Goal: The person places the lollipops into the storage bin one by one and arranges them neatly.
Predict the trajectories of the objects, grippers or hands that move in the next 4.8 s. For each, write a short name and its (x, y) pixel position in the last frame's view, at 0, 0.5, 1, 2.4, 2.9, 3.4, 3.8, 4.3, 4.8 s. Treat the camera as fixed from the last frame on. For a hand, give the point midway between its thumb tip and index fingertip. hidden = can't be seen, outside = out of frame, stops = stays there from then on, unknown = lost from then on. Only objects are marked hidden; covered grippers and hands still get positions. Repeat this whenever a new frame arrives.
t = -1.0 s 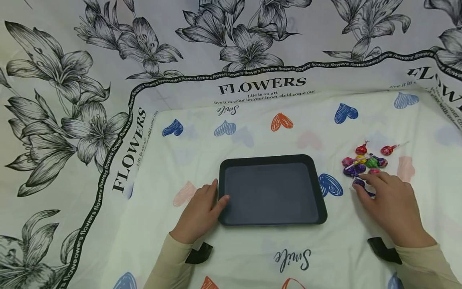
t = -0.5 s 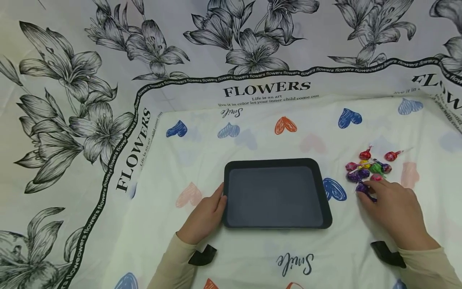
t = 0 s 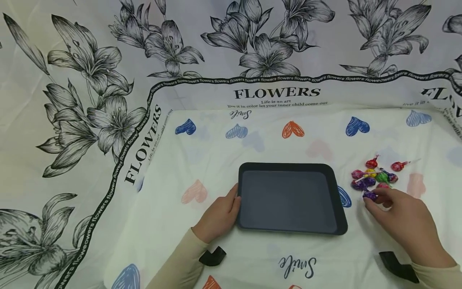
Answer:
dark gray tray: (291, 198) (299, 200) (303, 200) stops
purple lollipop: (370, 195) (351, 186) (314, 179) (258, 176) stops
left hand: (236, 191) (243, 194) (248, 195) (247, 195) (248, 195) stops
right hand: (365, 200) (346, 189) (308, 181) (253, 179) (254, 176) (269, 170) (295, 160) (336, 157) (384, 162)

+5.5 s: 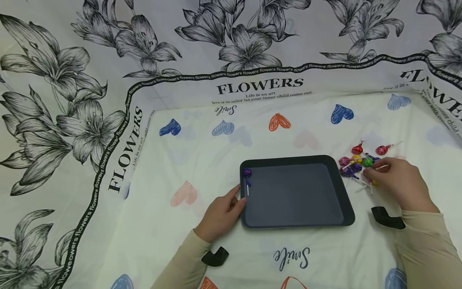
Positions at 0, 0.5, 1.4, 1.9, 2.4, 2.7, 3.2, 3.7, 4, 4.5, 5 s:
pink lollipop: (368, 173) (370, 170) (350, 163) (319, 160) (282, 166) (270, 169) (257, 171) stops
right hand: (367, 171) (371, 170) (347, 163) (315, 161) (278, 167) (265, 170) (251, 172) (251, 174) (252, 174) (253, 175) (264, 168)

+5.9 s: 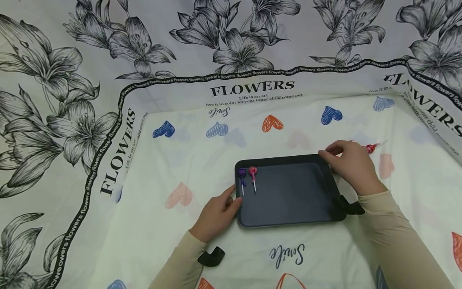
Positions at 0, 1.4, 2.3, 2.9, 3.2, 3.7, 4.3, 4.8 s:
pink lollipop: hidden (333, 159) (311, 156) (288, 162) (278, 166) (266, 168) (262, 169) (261, 168)
right hand: (318, 153) (328, 163) (305, 158) (283, 165) (274, 169) (262, 170) (258, 171) (257, 171)

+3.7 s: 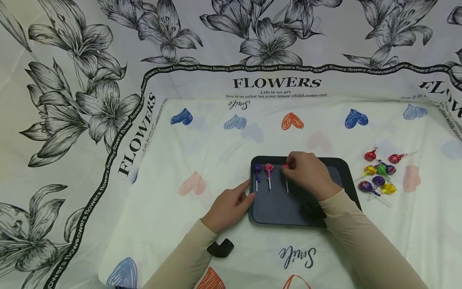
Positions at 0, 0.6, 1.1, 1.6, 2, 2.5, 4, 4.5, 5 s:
right hand: (281, 169) (277, 170) (276, 170) (276, 170) (277, 170) (277, 169) (336, 164) (358, 170) (363, 181)

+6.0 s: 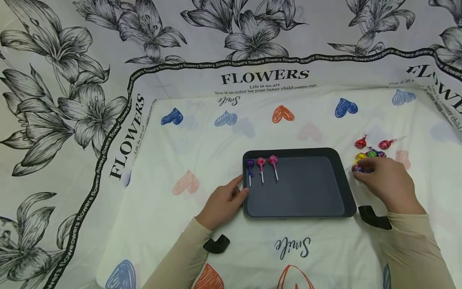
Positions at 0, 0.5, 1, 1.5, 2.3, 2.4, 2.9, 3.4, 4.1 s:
purple lollipop: (358, 169) (355, 162) (328, 154) (298, 153) (287, 160) (285, 159) (283, 160) (284, 159) (288, 162)
right hand: (353, 171) (353, 164) (324, 155) (295, 155) (285, 162) (283, 163) (282, 164) (282, 164) (294, 159)

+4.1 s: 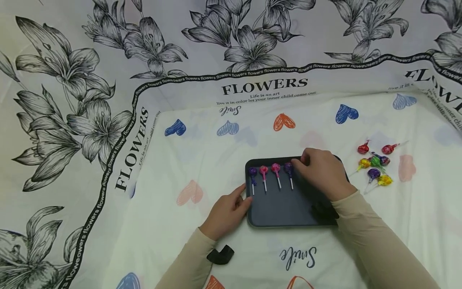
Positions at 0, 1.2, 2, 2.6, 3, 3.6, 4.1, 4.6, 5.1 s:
yellow lollipop: (365, 163) hidden (366, 163) (361, 162) (360, 162) (359, 156) (348, 151) (327, 156) (311, 162)
right hand: (295, 166) (347, 156) (364, 163) (358, 163) (355, 163) (355, 155) (342, 152) (321, 156) (306, 163)

